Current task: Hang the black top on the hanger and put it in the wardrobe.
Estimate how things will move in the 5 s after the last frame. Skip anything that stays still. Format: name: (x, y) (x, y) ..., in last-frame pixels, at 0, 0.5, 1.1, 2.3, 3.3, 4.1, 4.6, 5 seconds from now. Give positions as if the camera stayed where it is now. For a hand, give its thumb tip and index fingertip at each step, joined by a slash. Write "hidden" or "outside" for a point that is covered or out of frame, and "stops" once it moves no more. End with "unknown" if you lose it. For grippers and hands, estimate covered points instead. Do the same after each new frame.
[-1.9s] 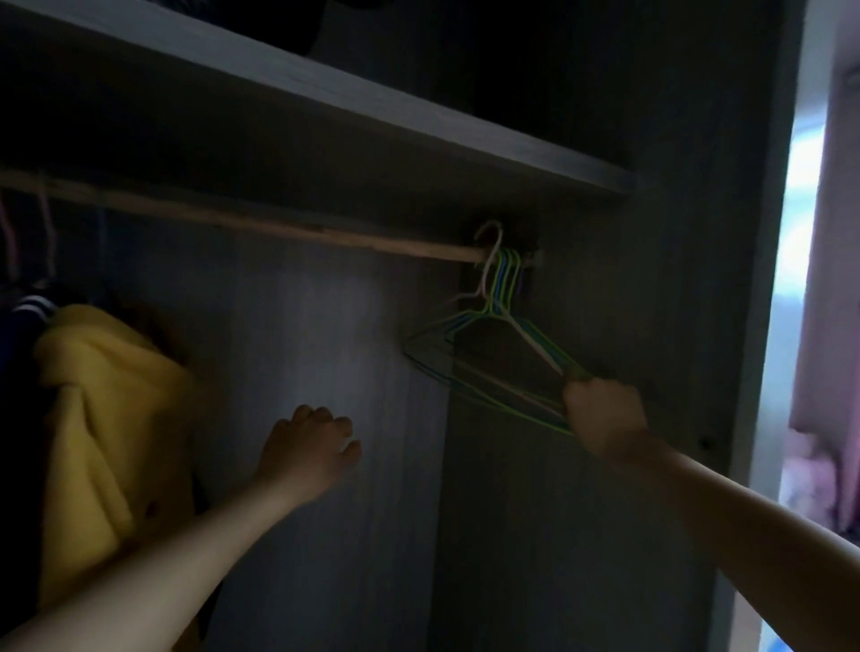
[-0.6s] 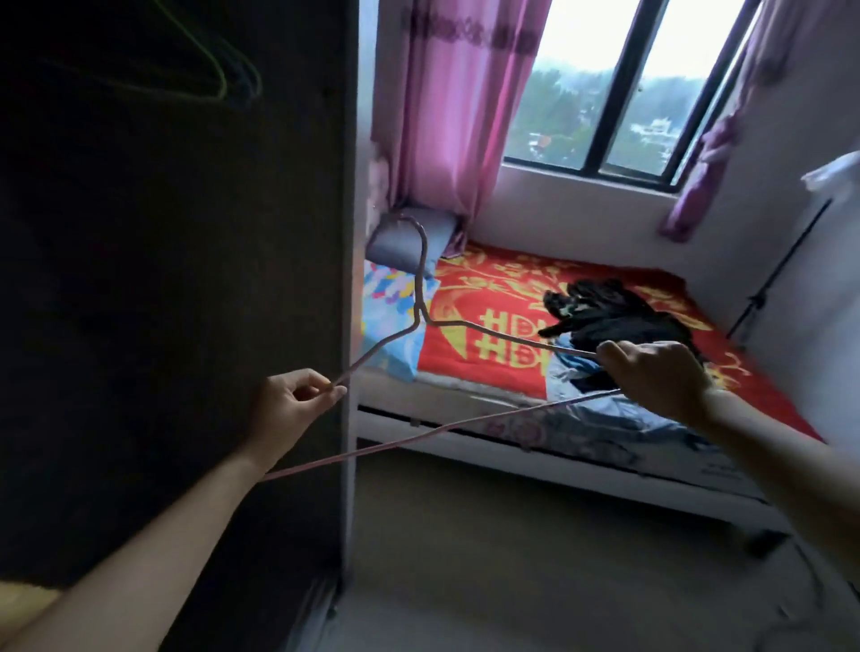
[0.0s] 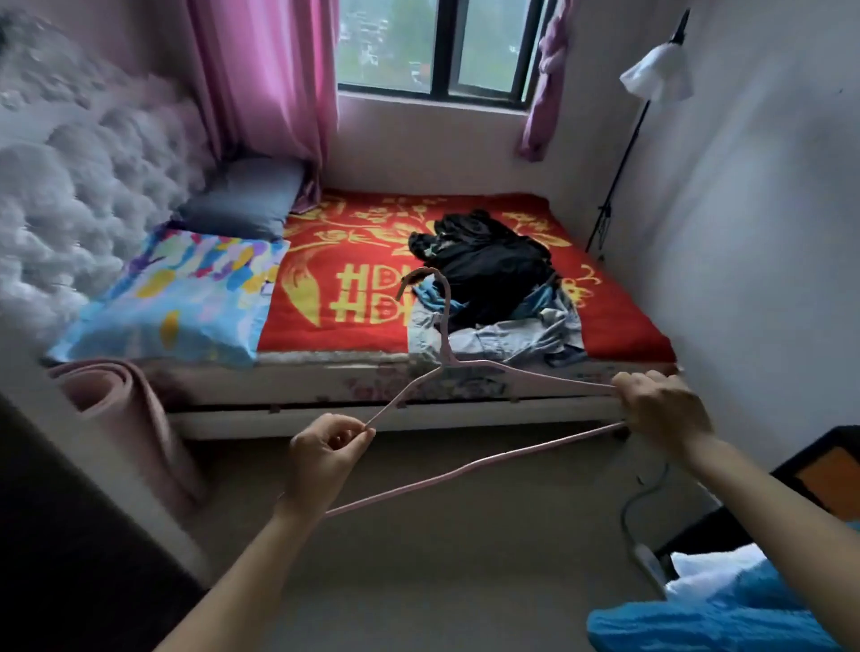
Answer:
pink hanger: (447, 366) (494, 386) (524, 288) (582, 258) (568, 260) (545, 261) (563, 218) (575, 159)
black long-sleeved top: (492, 272) (492, 272) (492, 272) (492, 272) (492, 272) (499, 273) (516, 240) (551, 190)
left hand: (372, 435)/(367, 436) (426, 428)/(427, 425) (483, 294)/(480, 291) (513, 267)/(507, 260) (491, 253)/(484, 250) (484, 268)/(480, 265) (493, 258)/(493, 254) (511, 230)/(514, 221)
right hand: (629, 391)/(629, 403) (582, 411)/(578, 413) (521, 282)/(542, 297) (582, 256)/(578, 253) (560, 254)/(563, 253) (537, 265)/(538, 265) (555, 228)/(561, 221) (573, 176)/(583, 164)

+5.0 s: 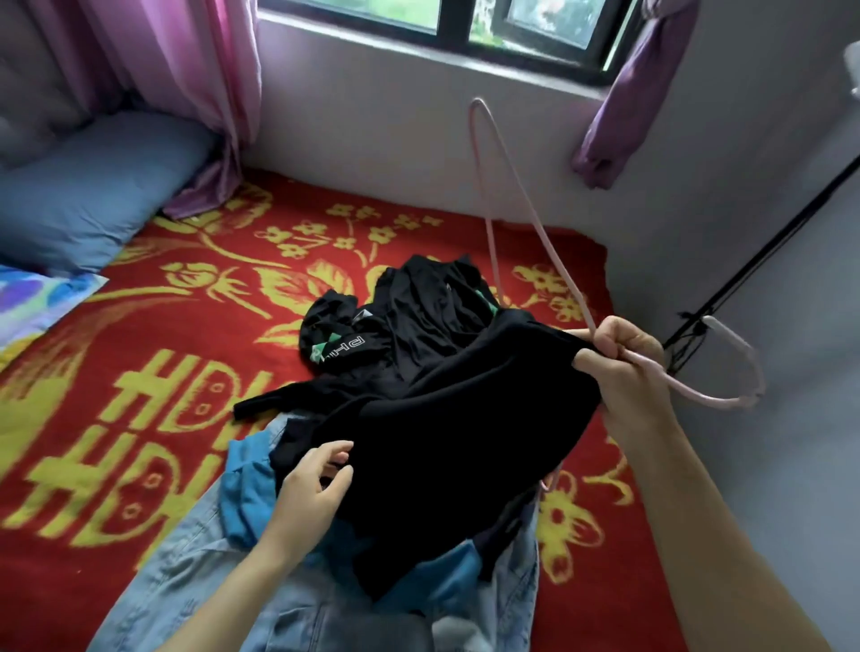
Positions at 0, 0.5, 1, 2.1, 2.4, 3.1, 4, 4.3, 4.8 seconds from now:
pink hanger: (586, 323) (504, 420) (366, 511) (229, 427) (290, 497) (225, 537) (341, 483) (374, 499) (390, 509)
black long-sleeved top: (450, 437) (425, 524) (361, 576) (197, 528) (261, 571) (249, 603) (271, 587) (281, 585) (283, 592)
left hand: (348, 466)/(357, 446) (413, 448)/(416, 475) (296, 540)/(286, 559) (39, 433)/(75, 426) (168, 535)/(175, 531) (160, 571)/(163, 577) (157, 572)/(164, 572) (162, 563)/(171, 564) (182, 534)/(185, 538)
right hand: (570, 367)/(601, 365) (503, 481)/(549, 471) (371, 571)/(395, 554) (209, 473)/(290, 455) (278, 528)/(318, 526) (227, 571)/(256, 559) (351, 479)/(339, 492) (388, 488)/(371, 514) (392, 496)/(386, 519)

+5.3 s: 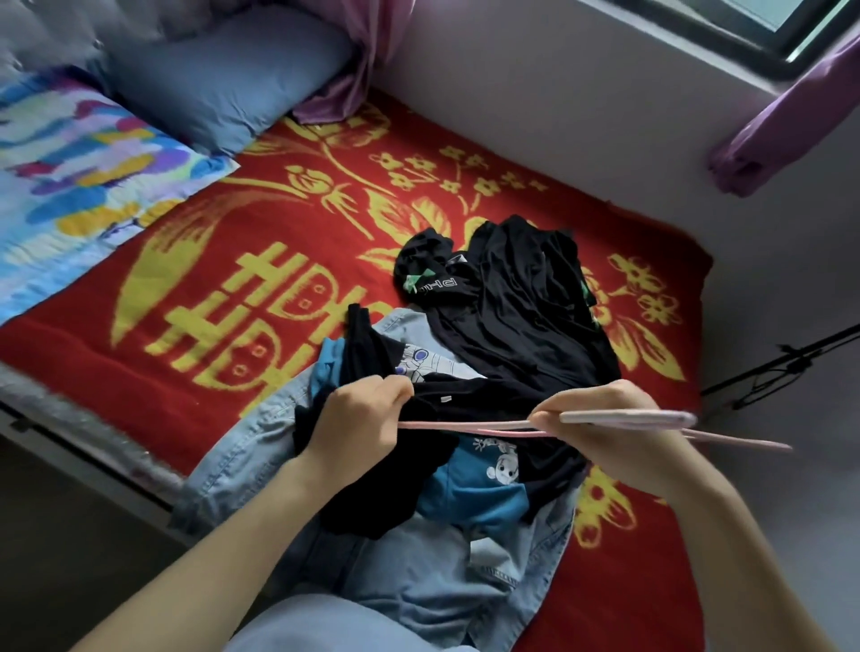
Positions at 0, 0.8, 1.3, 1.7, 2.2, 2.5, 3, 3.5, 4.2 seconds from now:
pink hanger: (537, 426) (545, 465) (567, 464) (570, 455) (568, 450) (557, 449) (542, 435) (482, 366) (443, 270)
black long-sleeved top: (390, 470) (405, 457) (407, 457) (419, 440) (405, 435) (398, 444) (397, 448) (397, 429) (380, 374)
left hand: (402, 393)/(408, 396) (352, 433)/(363, 394) (347, 301)/(352, 291) (392, 402)/(381, 384) (390, 367)/(402, 339) (408, 383)/(412, 369) (432, 406)/(419, 397) (427, 370)/(424, 358) (384, 292)/(409, 286)
right hand: (535, 416)/(526, 432) (555, 460)/(561, 494) (584, 456)/(580, 484) (587, 454)/(573, 475) (593, 449)/(573, 470) (569, 436)/(558, 462) (540, 408)/(533, 430) (494, 371)/(493, 376) (470, 385)/(454, 368)

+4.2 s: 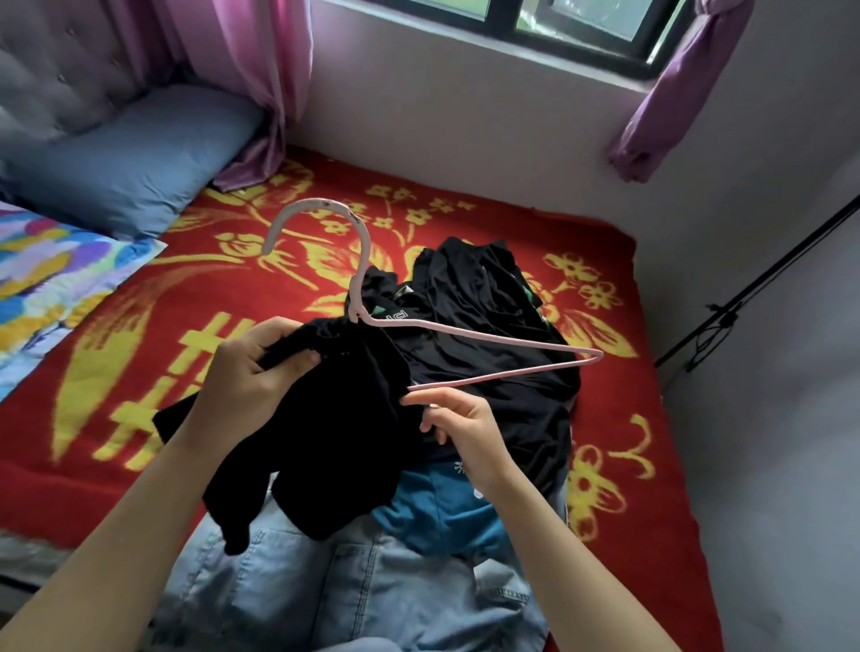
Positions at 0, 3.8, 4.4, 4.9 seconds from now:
pink hanger: (365, 320) (204, 220) (297, 241) (367, 267)
black long-sleeved top: (329, 430) (324, 373) (378, 441) (401, 433)
left hand: (316, 351)/(332, 344) (139, 305)/(138, 289) (247, 304)/(251, 293) (306, 324)/(334, 317)
right hand: (422, 417)/(403, 405) (531, 322)/(541, 317) (521, 356)/(519, 349) (494, 356)/(526, 361)

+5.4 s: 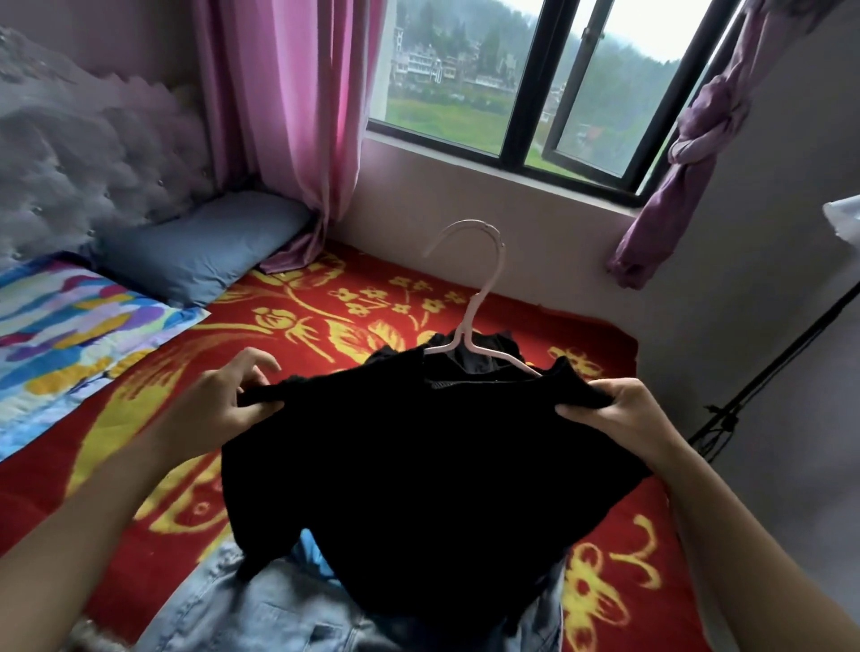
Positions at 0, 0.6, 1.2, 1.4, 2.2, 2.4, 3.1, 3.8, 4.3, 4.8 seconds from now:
pink hanger: (461, 341) (404, 345) (475, 363) (490, 350) (236, 419) outside hidden hidden hidden hidden
black long-sleeved top: (430, 491) (413, 490) (438, 500) (438, 488) (248, 625) outside hidden hidden hidden hidden
left hand: (282, 404)/(292, 376) (322, 386)/(350, 378) (376, 389)/(397, 378) (328, 394)/(341, 378) outside unknown
right hand: (553, 413)/(563, 414) (550, 432)/(594, 427) (466, 386)/(491, 401) (485, 368)/(507, 392) (245, 443)/(298, 481) outside unknown

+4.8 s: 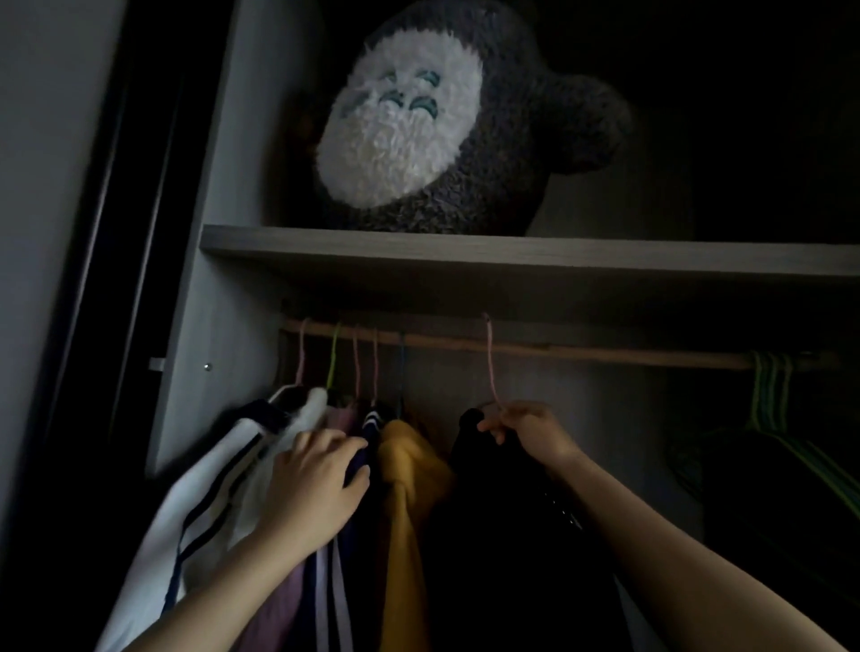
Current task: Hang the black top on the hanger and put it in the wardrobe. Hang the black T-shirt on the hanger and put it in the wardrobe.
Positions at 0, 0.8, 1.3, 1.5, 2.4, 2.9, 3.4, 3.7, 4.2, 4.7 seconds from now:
pink hanger: (497, 401) (445, 401) (439, 397) (439, 397) (439, 397) (439, 397) hidden hidden hidden hidden
black long-sleeved top: (524, 544) (452, 553) (459, 596) (459, 596) (459, 596) (459, 596) hidden hidden hidden hidden
lime green hanger: hidden hidden hidden hidden (754, 408) (686, 531) outside hidden hidden hidden
left hand: (373, 460)/(370, 432) (360, 472)/(362, 431) (478, 449)/(461, 423) (599, 484)/(574, 450) (665, 593)/(644, 588) (620, 604)/(570, 533) outside unknown
right hand: (500, 414)/(484, 426) (442, 427)/(425, 430) (527, 434)/(531, 407) (657, 452)/(660, 430) (850, 508)/(851, 461) outside unknown

